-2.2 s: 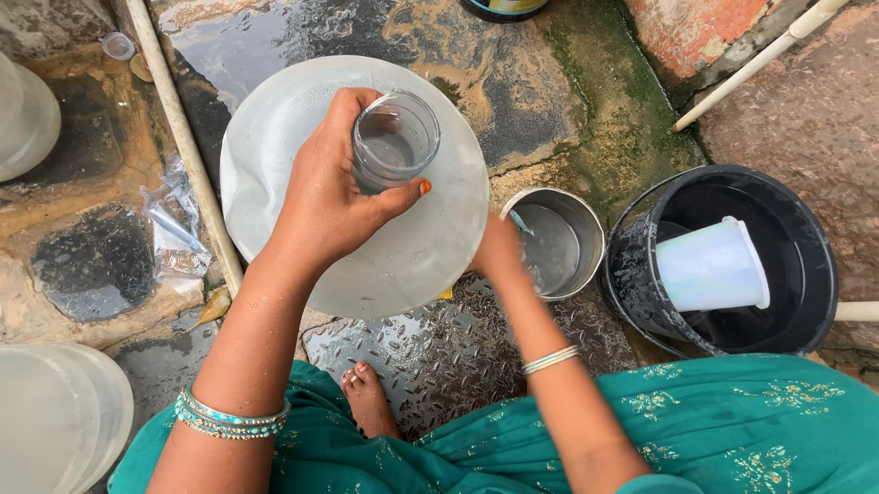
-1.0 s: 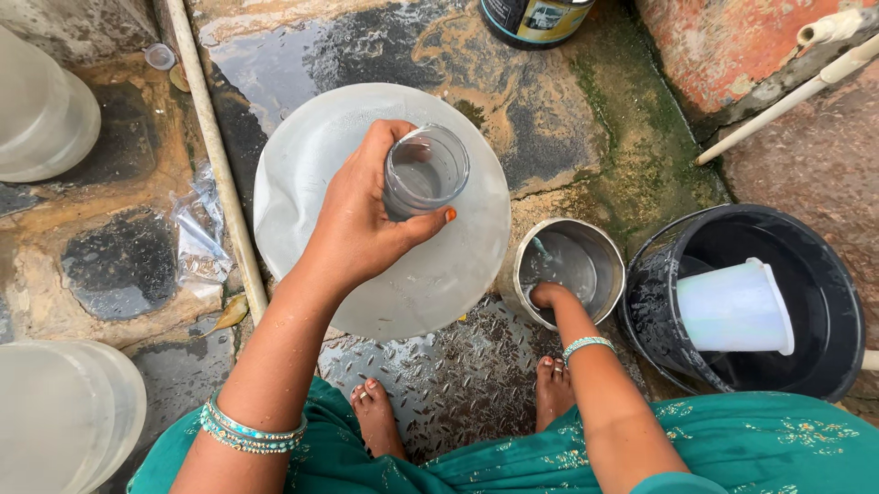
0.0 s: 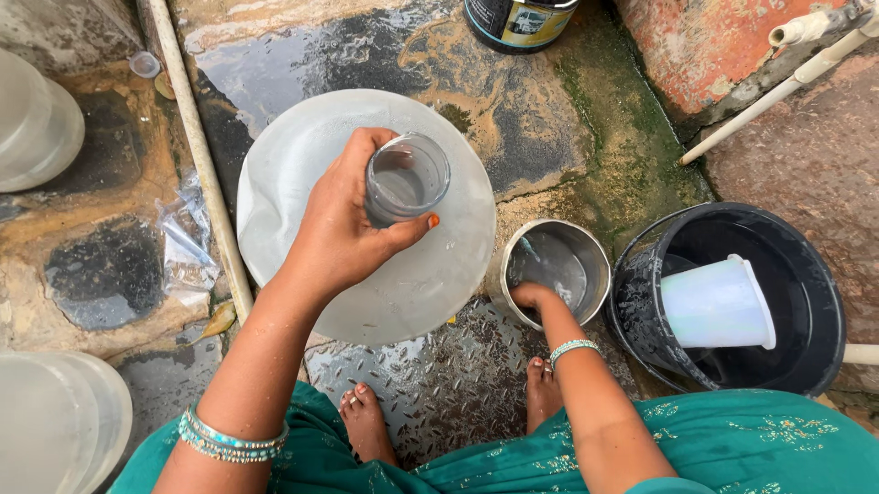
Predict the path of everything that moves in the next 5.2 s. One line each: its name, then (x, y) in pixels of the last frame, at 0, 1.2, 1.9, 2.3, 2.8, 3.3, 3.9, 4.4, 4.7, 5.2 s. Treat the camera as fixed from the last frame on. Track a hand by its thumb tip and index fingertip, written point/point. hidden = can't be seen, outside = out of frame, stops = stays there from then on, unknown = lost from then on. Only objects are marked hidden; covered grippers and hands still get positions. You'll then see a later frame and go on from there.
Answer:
large translucent water jug: (368, 217) (377, 228) (383, 232) (377, 239) (377, 233) (369, 236) (364, 245) (347, 223) (336, 214) (323, 236)
handful of small dark gravel: hidden (551, 268) (608, 208) (569, 187) (530, 171) (494, 165) hidden hidden hidden hidden
left hand: (432, 220)/(399, 152) (450, 235)/(429, 162) (481, 252)/(470, 178) (487, 252)/(473, 182) (475, 243)/(461, 171) (481, 251)/(450, 171) (471, 225)/(429, 165) (374, 180)/(382, 164) (353, 156)/(374, 150) (330, 148)/(365, 161)
right hand: (499, 307)/(504, 302) (563, 241)/(558, 241) (641, 180)/(637, 184) (640, 137)/(603, 136) (591, 130)/(517, 140) (580, 119)/(472, 143) (594, 196)/(568, 218) (512, 303)/(532, 284) (513, 267)/(536, 262) (525, 237)/(530, 242)

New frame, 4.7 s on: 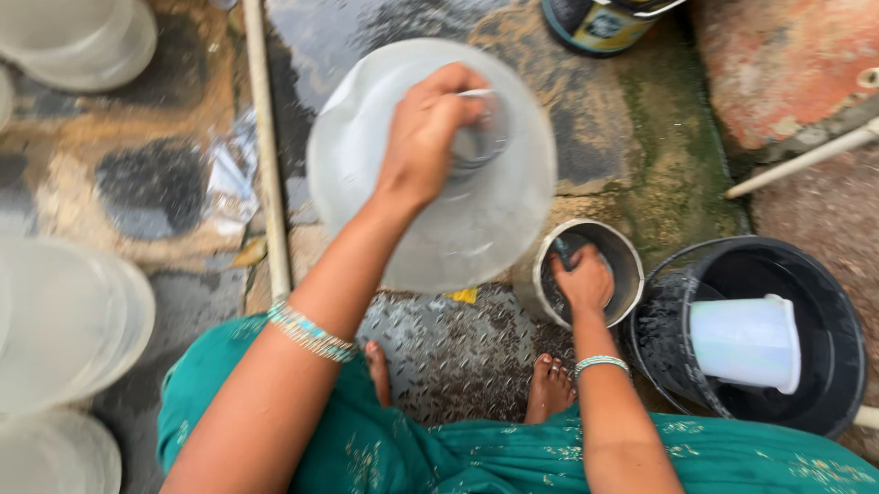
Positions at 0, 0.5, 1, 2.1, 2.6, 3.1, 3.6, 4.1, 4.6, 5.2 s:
large translucent water jug: (431, 165) (405, 187) (421, 183) (430, 196) (434, 191) (430, 189) (419, 184) (411, 186) (424, 183) (431, 187)
purple and teal toothbrush: (564, 254) (576, 239) (583, 232) (470, 143) (470, 152) (450, 157) (427, 149) (424, 145) (415, 149) (438, 154)
left hand: (463, 109)/(480, 109) (439, 99)/(462, 121) (461, 103)/(482, 89) (502, 205)/(505, 160) (502, 207)/(502, 149) (495, 189)/(493, 130) (487, 161)/(494, 124) (486, 154)/(499, 133) (487, 165)/(498, 132) (495, 212)/(500, 143)
right hand: (553, 262)/(575, 262) (575, 233)/(578, 239) (587, 221)/(593, 215) (534, 87)/(517, 103) (512, 104)/(509, 110) (495, 115)/(486, 121) (479, 118)/(478, 116) (560, 81)/(566, 33) (470, 136)/(472, 121) (556, 76)/(522, 87)

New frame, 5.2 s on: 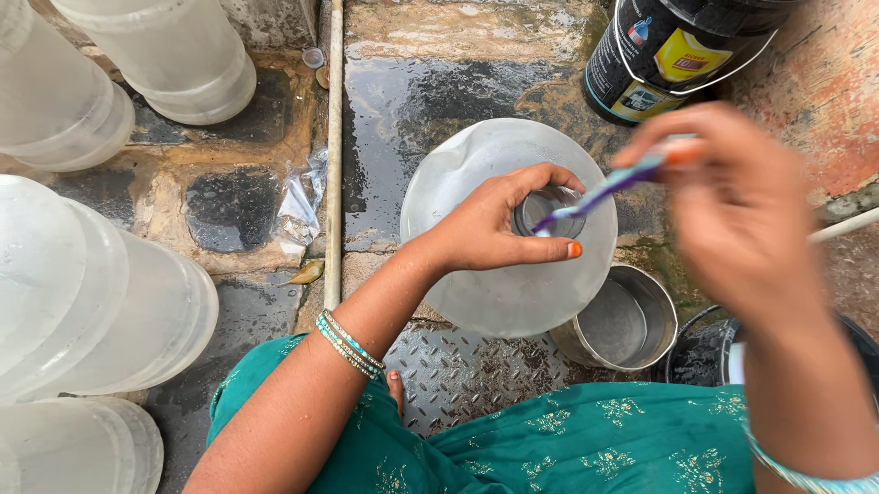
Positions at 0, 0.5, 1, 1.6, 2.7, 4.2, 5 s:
purple and teal toothbrush: (602, 192) (569, 197) (563, 182) (555, 167) (568, 160) (566, 158) (554, 162)
left hand: (571, 256)/(576, 194) (567, 250)/(572, 182) (557, 212)/(575, 195) (555, 200)/(570, 179) (568, 196)/(586, 177) (565, 189)/(584, 173) (553, 191)/(571, 170)
right hand: (671, 139)/(634, 146) (596, 154)/(589, 168) (594, 164)/(577, 157) (572, 207)/(575, 192) (613, 298)/(609, 304) (606, 225)/(592, 229) (598, 178)/(589, 120)

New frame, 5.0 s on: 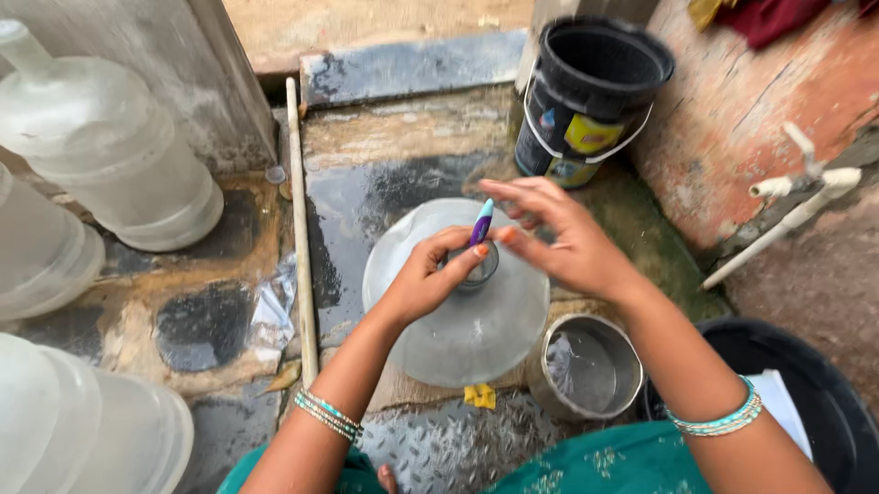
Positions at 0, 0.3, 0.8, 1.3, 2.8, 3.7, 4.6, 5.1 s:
purple and teal toothbrush: (479, 229) (480, 239) (504, 240) (513, 228) (522, 234) (491, 247) (494, 246) (506, 251)
left hand: (482, 252)/(495, 234) (486, 271)/(492, 231) (497, 281)/(495, 234) (496, 279)/(493, 232) (494, 273)/(493, 234) (497, 280)/(496, 240) (499, 284)/(481, 225) (481, 315)/(498, 254)
right hand: (510, 238)/(497, 195) (481, 223)/(479, 219) (528, 221)/(518, 227) (543, 199)/(527, 206) (556, 208)/(539, 217) (490, 225)/(490, 236) (499, 222)/(493, 231) (526, 226)/(512, 228)

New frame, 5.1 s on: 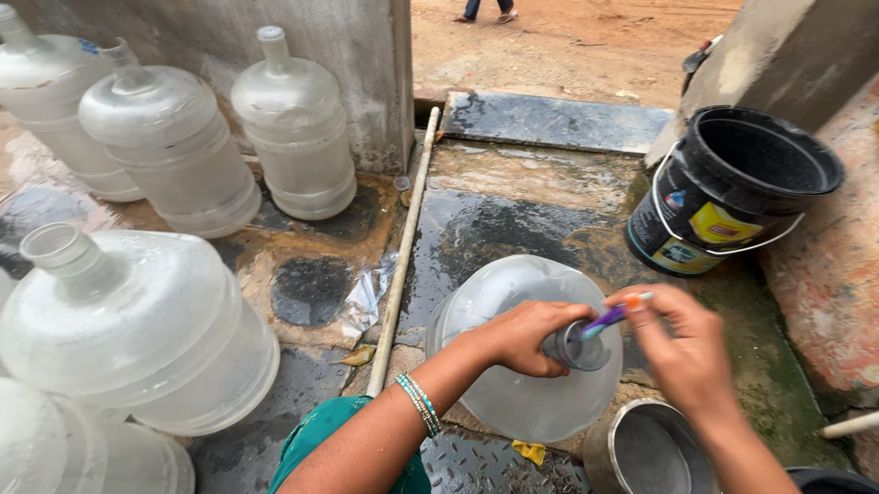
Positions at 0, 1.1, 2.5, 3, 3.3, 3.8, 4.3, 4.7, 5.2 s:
purple and teal toothbrush: (606, 320) (643, 309) (586, 308) (585, 315) (588, 318) (588, 319) (587, 318) (581, 323) (616, 320)
left hand: (561, 373)/(593, 320) (594, 350)/(586, 300) (592, 324)/(600, 311) (594, 333)/(597, 307) (595, 338)/(598, 311) (596, 338)/(599, 306) (595, 337)/(600, 306) (592, 343)/(598, 306) (592, 345)/(597, 319)
right hand: (633, 302)/(617, 300) (695, 290)/(676, 291) (651, 302)/(649, 281) (584, 314)/(586, 295) (596, 305)/(597, 297) (596, 305)/(595, 299) (597, 302)/(595, 301) (598, 305)/(593, 306) (654, 303)/(643, 305)

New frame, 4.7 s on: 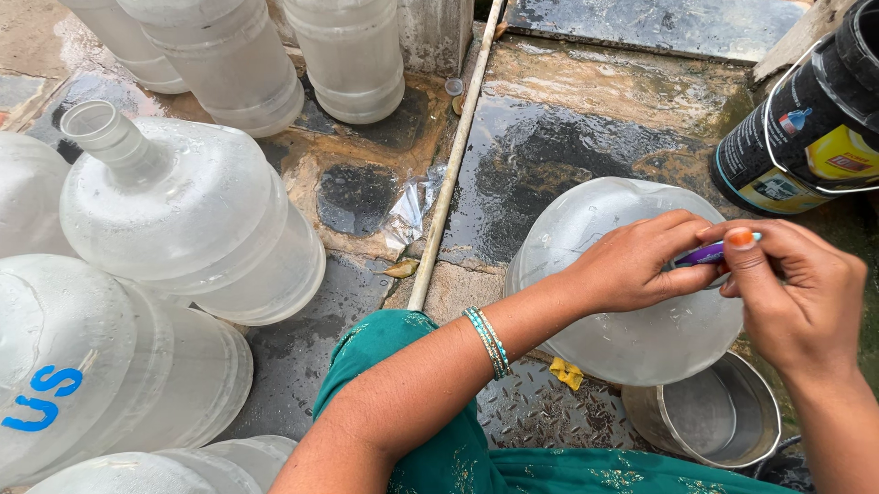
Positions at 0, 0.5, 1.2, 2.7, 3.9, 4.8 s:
large translucent water jug: (626, 281) (627, 279) (622, 278) (643, 278) stops
purple and teal toothbrush: (703, 254) (750, 254) (702, 252) (717, 253) (716, 246) (706, 249)
left hand: (708, 279)/(722, 235) (712, 281)/(720, 251) (709, 278)/(713, 238) (664, 335)/(723, 200) (659, 342)/(689, 203) (624, 355)/(670, 217)
right hand: (736, 233)/(722, 234) (821, 237)/(792, 239) (730, 226)/(714, 232) (743, 222)/(721, 238) (741, 217)/(714, 233) (733, 215)/(709, 234)

